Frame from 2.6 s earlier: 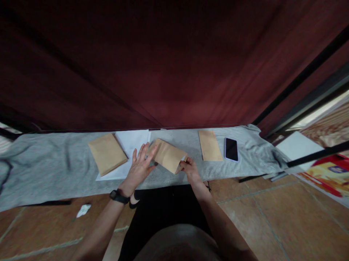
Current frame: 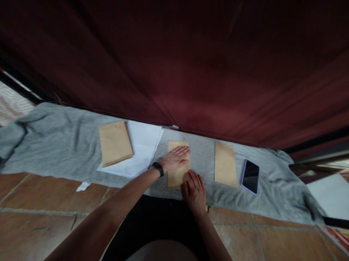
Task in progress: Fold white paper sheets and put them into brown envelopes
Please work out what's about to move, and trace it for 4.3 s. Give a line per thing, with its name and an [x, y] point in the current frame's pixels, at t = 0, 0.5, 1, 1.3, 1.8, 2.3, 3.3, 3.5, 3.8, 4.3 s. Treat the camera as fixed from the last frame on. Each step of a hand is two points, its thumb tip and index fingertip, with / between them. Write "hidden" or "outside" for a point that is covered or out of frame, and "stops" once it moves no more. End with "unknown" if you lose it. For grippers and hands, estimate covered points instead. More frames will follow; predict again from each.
brown paper envelope: [179, 164] [179, 163] [180, 163] [180, 164] [181, 164] [187, 157] [179, 162] stops
left hand: [187, 162]/[191, 153] [188, 176]/[193, 167] [184, 188]/[190, 175] [180, 184]/[183, 178] [173, 165]/[172, 159] [174, 166]/[175, 161] [174, 168]/[174, 165] [173, 168]/[175, 163] [171, 167]/[171, 157] [185, 162]/[189, 154]
right hand: [186, 185]/[185, 174] [194, 184]/[190, 176] [194, 184]/[192, 177] [193, 185]/[190, 176] [190, 164]/[189, 163] [196, 166]/[194, 160] [189, 178]/[188, 169] [187, 183]/[184, 175] [187, 186]/[183, 177] [185, 188]/[183, 178]

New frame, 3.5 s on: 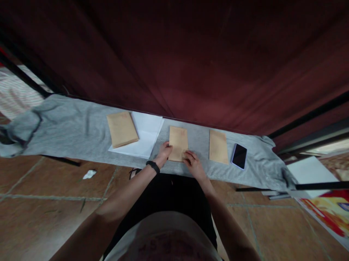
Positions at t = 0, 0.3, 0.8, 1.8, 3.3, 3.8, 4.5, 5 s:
left hand: [174, 148]/[175, 145] [171, 148]/[171, 140] [183, 145]/[186, 138] [178, 165]/[183, 160] [177, 164]/[182, 162] [173, 161]/[175, 159] stops
right hand: [185, 161]/[183, 154] [185, 162]/[182, 156] [183, 164]/[182, 156] [182, 147]/[180, 140] [183, 166]/[179, 160] [186, 161]/[184, 161] [172, 172]/[172, 162] [185, 170]/[184, 161]

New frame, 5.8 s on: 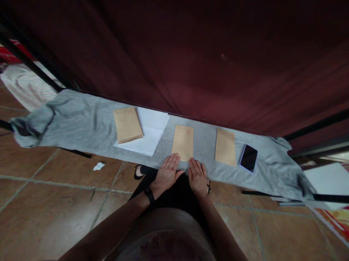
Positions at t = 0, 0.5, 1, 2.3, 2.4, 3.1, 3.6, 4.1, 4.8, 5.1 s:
left hand: [181, 171]/[181, 158] [183, 141]/[182, 133] [186, 145]/[188, 138] [183, 176]/[187, 161] [183, 176]/[186, 160] [179, 173]/[183, 159] [179, 169]/[181, 159] [182, 162]/[183, 157] [185, 154]/[184, 157] [180, 157]/[182, 163]
right hand: [190, 171]/[189, 161] [190, 170]/[189, 161] [191, 170]/[189, 161] [191, 171]/[190, 162] [191, 171]/[191, 161] [192, 170]/[191, 161] [192, 162]/[192, 157] [191, 156]/[189, 156] [188, 161]/[183, 155] [186, 168]/[183, 159]

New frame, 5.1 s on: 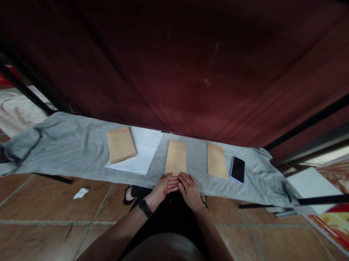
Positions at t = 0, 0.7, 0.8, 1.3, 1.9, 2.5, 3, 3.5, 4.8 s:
left hand: [174, 174]/[177, 180] [183, 151]/[184, 146] [184, 151]/[186, 145] [185, 160]/[189, 154] [184, 178]/[189, 170] [182, 192]/[186, 179] [179, 195]/[185, 178] [179, 193]/[186, 178] [174, 188]/[178, 178]
right hand: [181, 184]/[177, 176] [182, 185]/[178, 176] [182, 185]/[178, 176] [182, 185]/[178, 175] [182, 186]/[178, 179] [187, 180]/[182, 175] [182, 163]/[179, 155] [181, 161]/[181, 151] [184, 186]/[181, 175]

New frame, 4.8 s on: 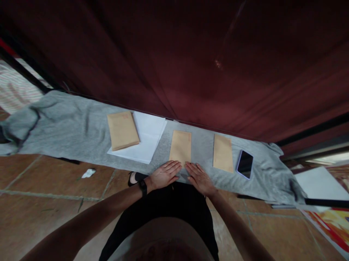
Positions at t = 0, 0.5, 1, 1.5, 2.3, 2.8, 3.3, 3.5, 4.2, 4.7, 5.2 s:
left hand: [178, 178]/[182, 169] [177, 178]/[182, 169] [178, 179]/[182, 169] [177, 179]/[181, 169] [177, 179]/[181, 169] [177, 179]/[182, 168] [178, 179]/[182, 169] [178, 179]/[182, 169] [191, 166]/[192, 157] [190, 150]/[192, 141] [187, 165]/[191, 156]
right hand: [188, 178]/[185, 166] [186, 152]/[184, 143] [178, 145]/[176, 137] [174, 155]/[170, 146] [183, 161]/[179, 153] [187, 153]/[187, 145] [185, 172]/[185, 161] [185, 177]/[184, 165] [187, 177]/[184, 171] stops

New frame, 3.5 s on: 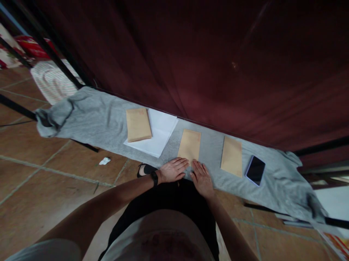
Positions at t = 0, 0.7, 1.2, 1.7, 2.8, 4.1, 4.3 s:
brown paper envelope: [189, 147] [191, 145] [191, 147] [191, 146] [191, 146] [228, 145] [238, 154]
left hand: [184, 175]/[190, 166] [199, 165]/[200, 156] [198, 149]/[202, 140] [194, 162]/[199, 155] [183, 174]/[190, 163] unknown
right hand: [192, 174]/[192, 163] [194, 174]/[190, 168] [195, 174]/[191, 165] [194, 174]/[191, 166] [195, 174]/[192, 166] [238, 161]/[235, 160] [249, 170]/[245, 169]

